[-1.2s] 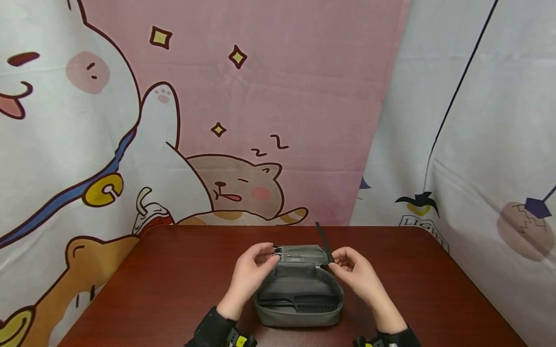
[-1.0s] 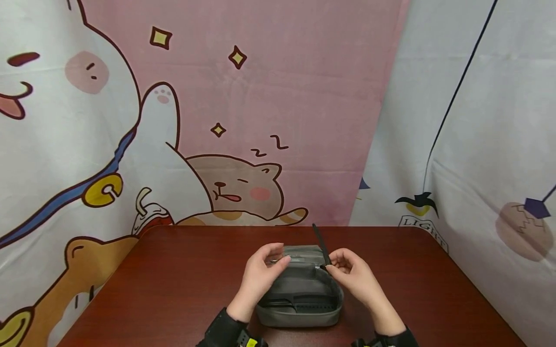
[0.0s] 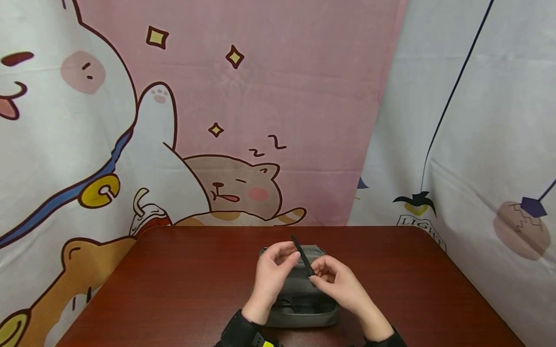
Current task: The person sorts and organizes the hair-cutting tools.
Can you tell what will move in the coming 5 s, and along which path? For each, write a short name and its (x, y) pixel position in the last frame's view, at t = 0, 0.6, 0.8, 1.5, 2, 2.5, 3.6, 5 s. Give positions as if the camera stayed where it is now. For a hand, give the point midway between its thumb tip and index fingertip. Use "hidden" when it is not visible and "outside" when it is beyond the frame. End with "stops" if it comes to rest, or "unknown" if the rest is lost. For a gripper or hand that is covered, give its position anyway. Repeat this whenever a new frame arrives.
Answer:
black hair clip: (303, 256) (301, 259) (302, 264) (294, 261) (294, 264) (290, 265) (290, 278) (285, 285)
left hand: (300, 250) (302, 253) (300, 252) (296, 249) (298, 254) (299, 258) (297, 280) (296, 275)
right hand: (314, 275) (312, 278) (315, 275) (332, 277) (334, 284) (337, 286) (336, 287) (335, 281)

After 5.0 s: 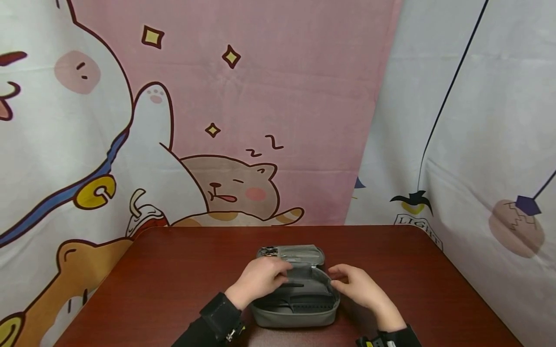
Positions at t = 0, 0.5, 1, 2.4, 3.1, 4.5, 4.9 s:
gray zippered tool case: (295, 291) (294, 291) (294, 291) (294, 290) (293, 284) (291, 275) (291, 278)
left hand: (293, 275) (279, 256) (259, 246) (261, 256) (259, 243) (260, 239) (260, 252)
right hand: (333, 280) (335, 263) (334, 257) (325, 259) (325, 245) (326, 239) (326, 250)

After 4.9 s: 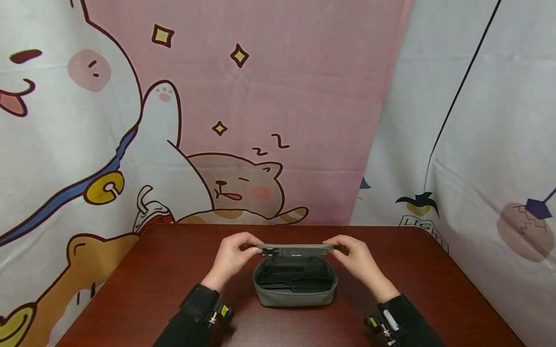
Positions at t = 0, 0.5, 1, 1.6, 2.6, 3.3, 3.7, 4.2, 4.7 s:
left hand: (265, 250) (265, 270) (265, 284) (266, 291) (284, 282) (292, 276) (291, 279) (290, 278) (286, 275)
right hand: (331, 249) (334, 265) (335, 274) (336, 278) (327, 260) (322, 256) (323, 257) (323, 259) (323, 266)

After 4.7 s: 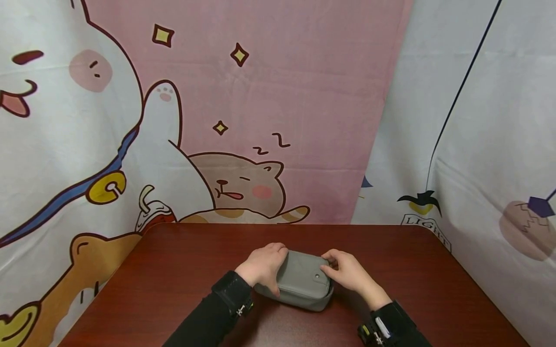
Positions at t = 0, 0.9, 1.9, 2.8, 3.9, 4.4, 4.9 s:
gray zippered tool case: (295, 279) (289, 284) stops
left hand: (287, 274) (280, 269) stops
right hand: (324, 265) (320, 282) (321, 278) (312, 278) (317, 282) (320, 279) (324, 284)

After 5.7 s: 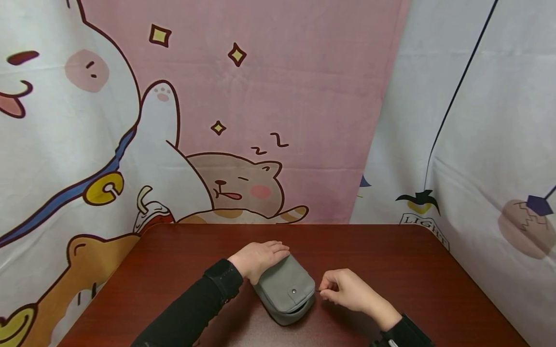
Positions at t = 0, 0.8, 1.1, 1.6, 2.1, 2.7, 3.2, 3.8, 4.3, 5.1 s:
gray zippered tool case: (285, 286) (285, 286) (284, 286) (284, 287) (284, 286) (293, 281) (296, 274) stops
left hand: (276, 269) (276, 270) (276, 270) (276, 269) (277, 269) (282, 272) (284, 277) (291, 278) (293, 273) (280, 273)
right hand: (324, 297) (322, 303) (320, 306) (316, 311) (303, 321) (331, 305) (343, 284) (345, 264) stops

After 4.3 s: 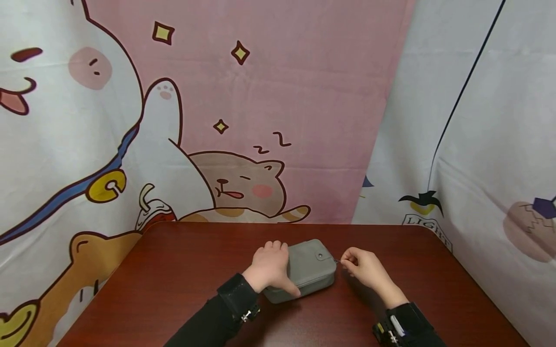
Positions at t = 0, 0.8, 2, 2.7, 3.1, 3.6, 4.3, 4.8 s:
left hand: (294, 273) (282, 272) stops
right hand: (346, 264) (345, 265) (347, 274) (346, 279) (344, 283) (341, 286) (334, 291) (322, 294)

